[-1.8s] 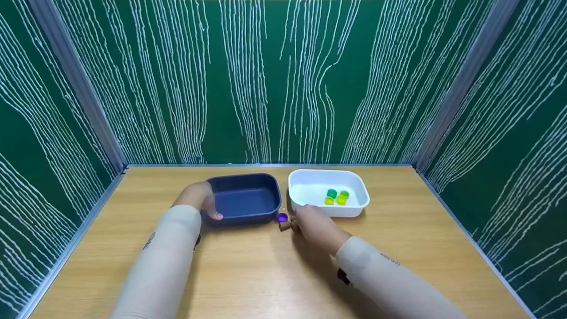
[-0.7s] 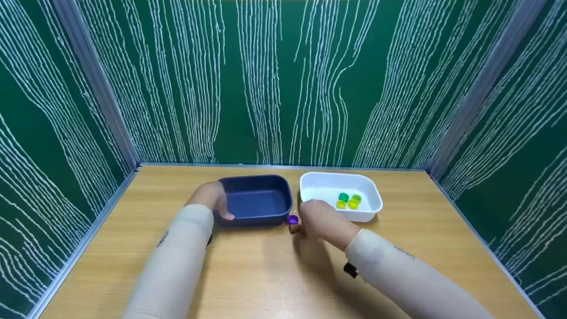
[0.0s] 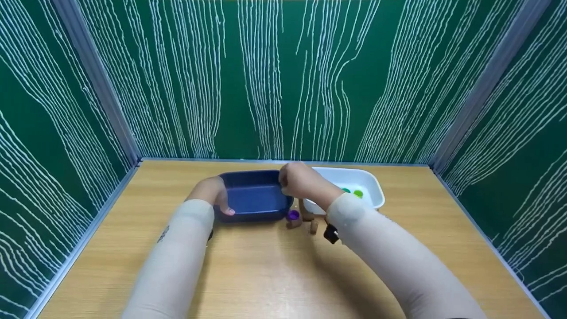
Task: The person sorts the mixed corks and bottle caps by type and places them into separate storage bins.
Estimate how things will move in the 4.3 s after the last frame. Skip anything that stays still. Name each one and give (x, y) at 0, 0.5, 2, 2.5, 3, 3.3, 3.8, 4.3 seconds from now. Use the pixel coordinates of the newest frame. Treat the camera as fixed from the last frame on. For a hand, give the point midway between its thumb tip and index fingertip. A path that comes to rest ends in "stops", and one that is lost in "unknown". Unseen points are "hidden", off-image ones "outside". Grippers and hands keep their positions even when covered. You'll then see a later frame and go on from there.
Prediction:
right hand: (295, 186) (284, 186) (294, 189) (311, 189) (317, 215) (317, 225) (317, 231) (315, 231)

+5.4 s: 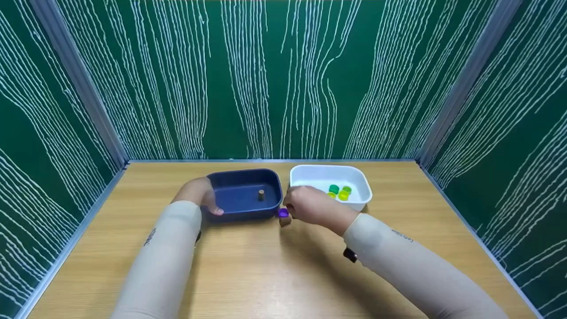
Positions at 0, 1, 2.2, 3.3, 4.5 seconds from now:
right hand: (298, 208) (272, 193) (274, 191) (291, 205) (294, 223)

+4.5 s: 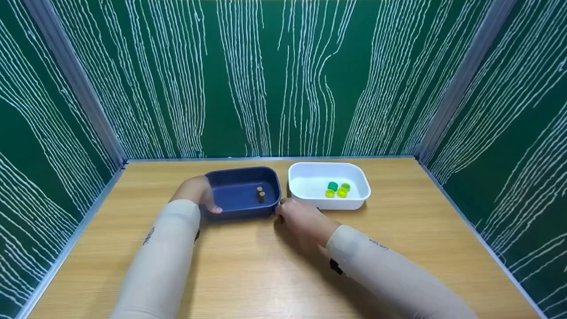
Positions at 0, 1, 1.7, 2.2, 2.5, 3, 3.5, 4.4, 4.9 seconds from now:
right hand: (292, 220) (292, 219) (294, 221) (297, 223) (295, 214) (287, 196) (273, 188) (265, 191) (267, 191)

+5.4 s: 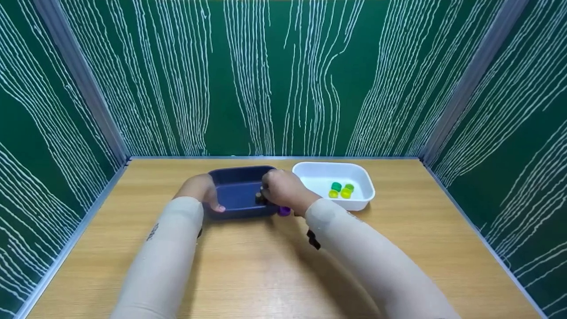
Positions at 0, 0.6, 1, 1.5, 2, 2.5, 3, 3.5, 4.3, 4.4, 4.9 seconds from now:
right hand: (276, 189) (296, 185) (315, 190) (328, 212) (330, 216) (330, 214) (328, 213) (325, 213) (307, 201) (304, 196) (285, 191)

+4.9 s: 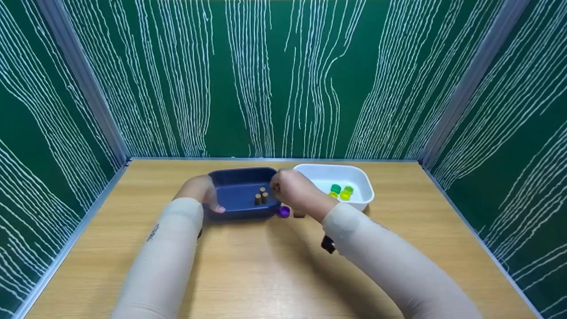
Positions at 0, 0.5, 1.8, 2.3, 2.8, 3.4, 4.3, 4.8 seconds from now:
right hand: (285, 193) (273, 195) (273, 190) (302, 184) (310, 200) (308, 219) (310, 229) (308, 227)

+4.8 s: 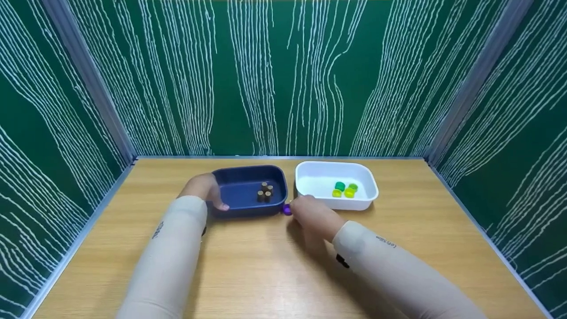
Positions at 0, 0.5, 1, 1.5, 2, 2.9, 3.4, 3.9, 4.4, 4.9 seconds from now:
right hand: (312, 225) (313, 224) (311, 224) (315, 228) (299, 195) (263, 186) (262, 188) (275, 183) (294, 187) (305, 203)

